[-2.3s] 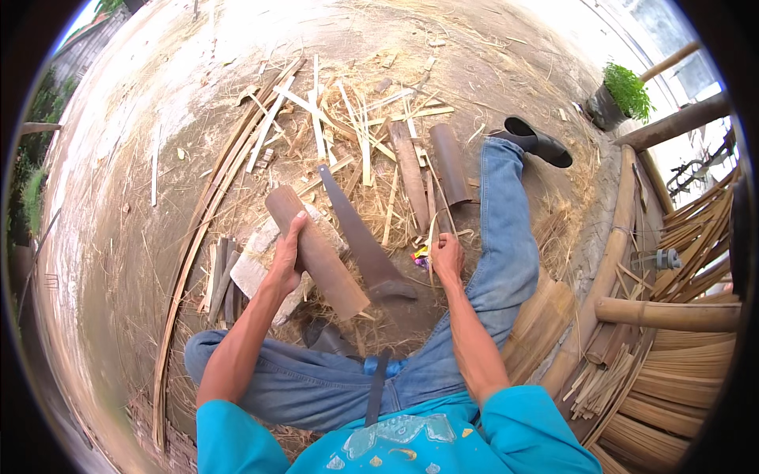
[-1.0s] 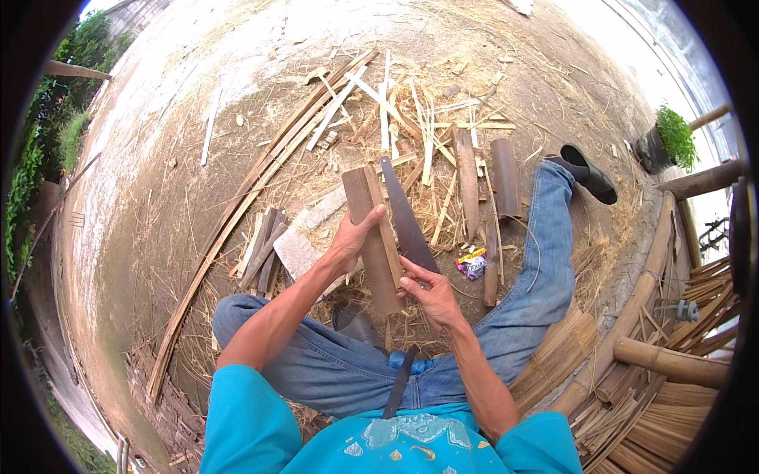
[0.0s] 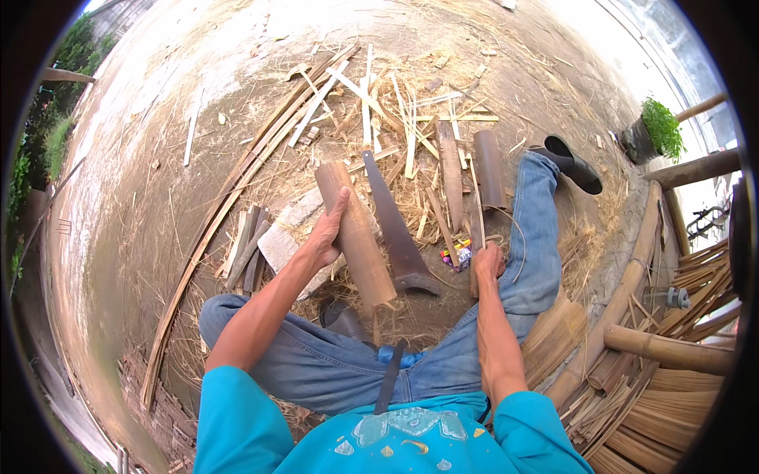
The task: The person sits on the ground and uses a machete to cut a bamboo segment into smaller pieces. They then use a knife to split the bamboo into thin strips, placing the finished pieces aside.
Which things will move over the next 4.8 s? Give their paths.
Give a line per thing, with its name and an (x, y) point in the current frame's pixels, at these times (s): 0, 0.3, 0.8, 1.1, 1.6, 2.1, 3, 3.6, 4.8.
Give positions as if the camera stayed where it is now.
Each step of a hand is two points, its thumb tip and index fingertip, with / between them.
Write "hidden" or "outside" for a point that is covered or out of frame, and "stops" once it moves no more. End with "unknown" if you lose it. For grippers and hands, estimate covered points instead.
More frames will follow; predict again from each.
thick brown bamboo segment: (355, 236) (356, 233) (355, 230) (355, 233) (351, 219) (368, 211) (387, 254) (388, 257) (326, 216)
thin brown bamboo strip: (479, 213) (487, 200) (366, 227) (361, 233) (359, 218) (372, 213) (388, 264) (390, 268) (340, 231)
left hand: (344, 189)/(351, 203) (352, 192)/(350, 201) (347, 190)/(348, 198) (353, 193)/(348, 197) (332, 183)/(346, 189) (333, 182)/(358, 192) (399, 281)/(425, 264) (393, 285)/(427, 266) (335, 238)/(348, 203)
right hand: (484, 250)/(488, 245) (482, 235)/(488, 223) (393, 286)/(400, 263) (388, 296)/(396, 271) (407, 279)/(398, 276) (428, 264)/(420, 264) (460, 275)/(452, 276) (460, 277)/(453, 277) (381, 209)/(389, 217)

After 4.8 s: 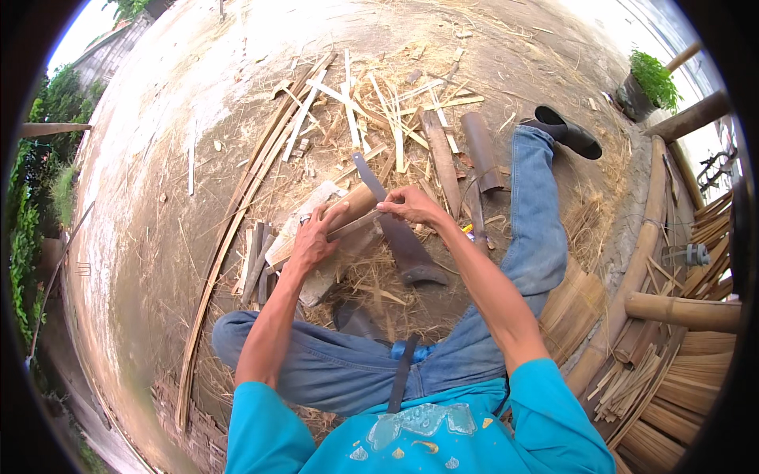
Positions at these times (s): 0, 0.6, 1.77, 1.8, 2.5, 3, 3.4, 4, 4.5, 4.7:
hand saw with dark blade: (398, 232) (398, 232) (401, 217) (395, 215) (366, 215) (359, 208) (355, 200) (361, 210) (368, 218) (347, 191)
thin brown bamboo strip: (338, 233) (384, 310) (390, 312) stops
left hand: (338, 241)/(345, 206) (344, 232)/(343, 201) (348, 218)/(343, 188) (348, 218)/(344, 188) (348, 216)/(343, 185) stops
right hand: (377, 207)/(387, 213) (431, 284)/(438, 285) (440, 255)/(439, 244) (435, 255)/(434, 243) (415, 250)/(407, 232) (404, 242)/(398, 225) (397, 230)/(392, 212) (410, 248)/(403, 230) (419, 261)/(413, 241) (390, 223)/(383, 204)

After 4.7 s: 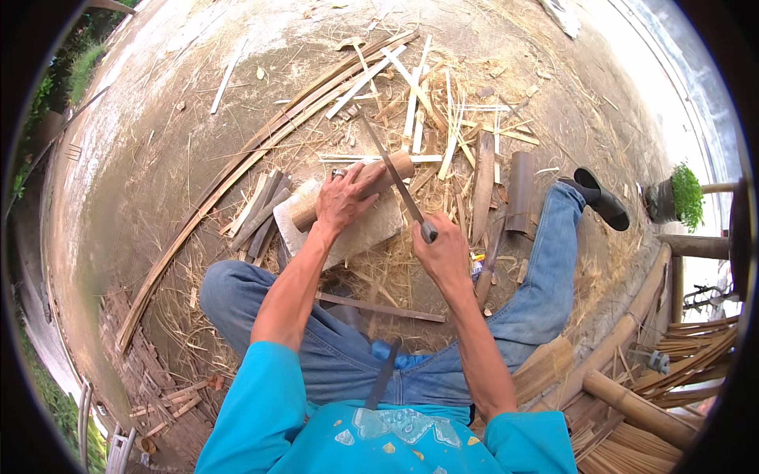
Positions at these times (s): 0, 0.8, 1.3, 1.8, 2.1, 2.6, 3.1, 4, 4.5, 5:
hand saw with dark blade: (400, 186) (412, 223) (407, 212) (399, 193) (414, 226) (418, 234) (413, 228) (419, 231) (412, 209) (411, 209)
left hand: (376, 196)/(383, 166) (374, 201)/(354, 175) (374, 202)/(355, 176) (377, 199)/(357, 174) (374, 199)/(355, 175) (375, 200)/(356, 174) stops
right hand: (418, 229)/(418, 207) (432, 277)/(433, 257) (430, 264)/(429, 247) (420, 244)/(419, 226) (436, 275)/(435, 258) (439, 283)/(439, 262) (438, 288)/(436, 266) (437, 279)/(437, 264) (434, 256)/(436, 245) (431, 261)/(438, 240)

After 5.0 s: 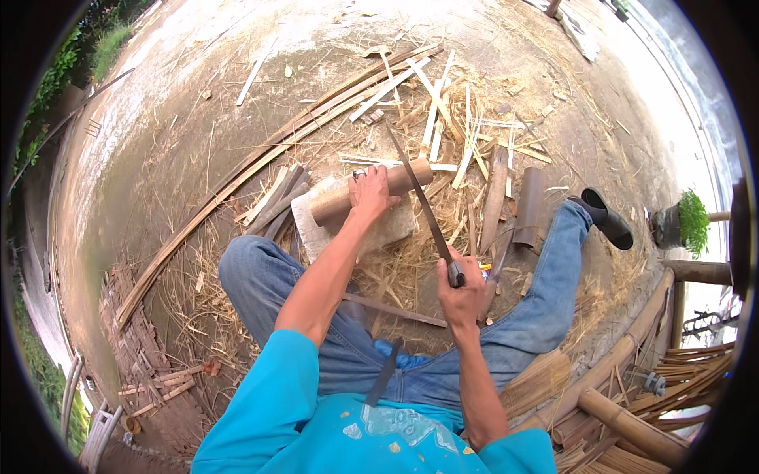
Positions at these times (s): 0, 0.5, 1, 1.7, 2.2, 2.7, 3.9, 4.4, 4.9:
hand saw with dark blade: (427, 211) (423, 212) (423, 204) (429, 210) (431, 217) (427, 212) (427, 193) (418, 187) (419, 183)
left hand: (397, 202)/(380, 173) (399, 205)/(382, 181) (402, 203)/(383, 180) (400, 201)/(382, 177) (400, 196)/(381, 175) (404, 213)/(392, 186) (406, 215)/(389, 170) (385, 200)/(359, 160) (371, 224)/(349, 184)
right hand: (442, 263)/(450, 243) (438, 258)/(440, 239) (437, 246)/(440, 230) (447, 260)/(448, 245) (449, 266)/(452, 251) (436, 254)/(438, 242) (442, 240)/(444, 236) (431, 228)/(434, 217) (431, 223)/(442, 233)

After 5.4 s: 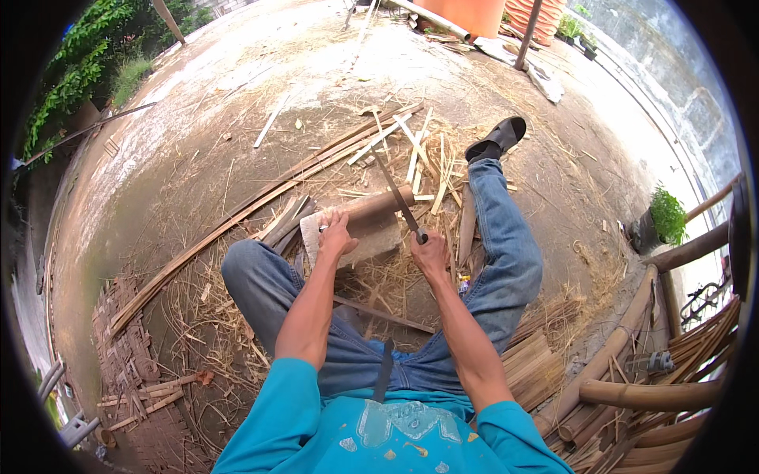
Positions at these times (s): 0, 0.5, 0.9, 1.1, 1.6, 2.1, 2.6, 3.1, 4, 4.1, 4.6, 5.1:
hand saw with dark blade: (402, 204) (400, 209) (405, 212) (397, 216) (400, 216) (402, 216) (404, 214) (405, 214) (398, 197) (406, 212) (408, 216) (413, 224)
thin brown bamboo strip: (383, 315) (383, 315) (383, 315) (370, 319) (377, 297) (388, 298) (398, 290) stops
right hand: (413, 233)/(418, 243) (406, 239)/(406, 234) (411, 237)/(411, 232) (403, 241)/(403, 234) (404, 239)/(404, 235) (407, 240)/(407, 235) (414, 243)/(415, 236) (414, 247)/(416, 239) (409, 221)/(411, 218) (422, 244)/(424, 239) (421, 246)/(425, 248) (430, 261)/(434, 261)

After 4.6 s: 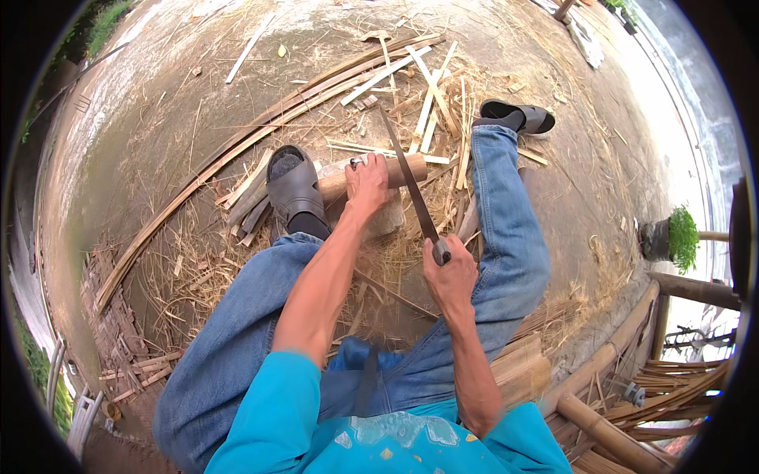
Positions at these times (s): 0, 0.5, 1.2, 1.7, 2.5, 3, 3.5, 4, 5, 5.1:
hand saw with dark blade: (416, 196) (422, 208) (419, 202) (418, 197) (420, 211) (411, 177) (410, 176) (408, 171) (412, 185) (418, 199)
right hand: (428, 241)/(434, 240) (438, 264)/(443, 261) (434, 248)/(439, 247) (432, 245)/(435, 248) (432, 264)/(440, 268) (419, 213)/(434, 211) (422, 209)/(432, 214) (418, 200)/(429, 209) (425, 230)/(433, 230) (427, 240)/(434, 242)

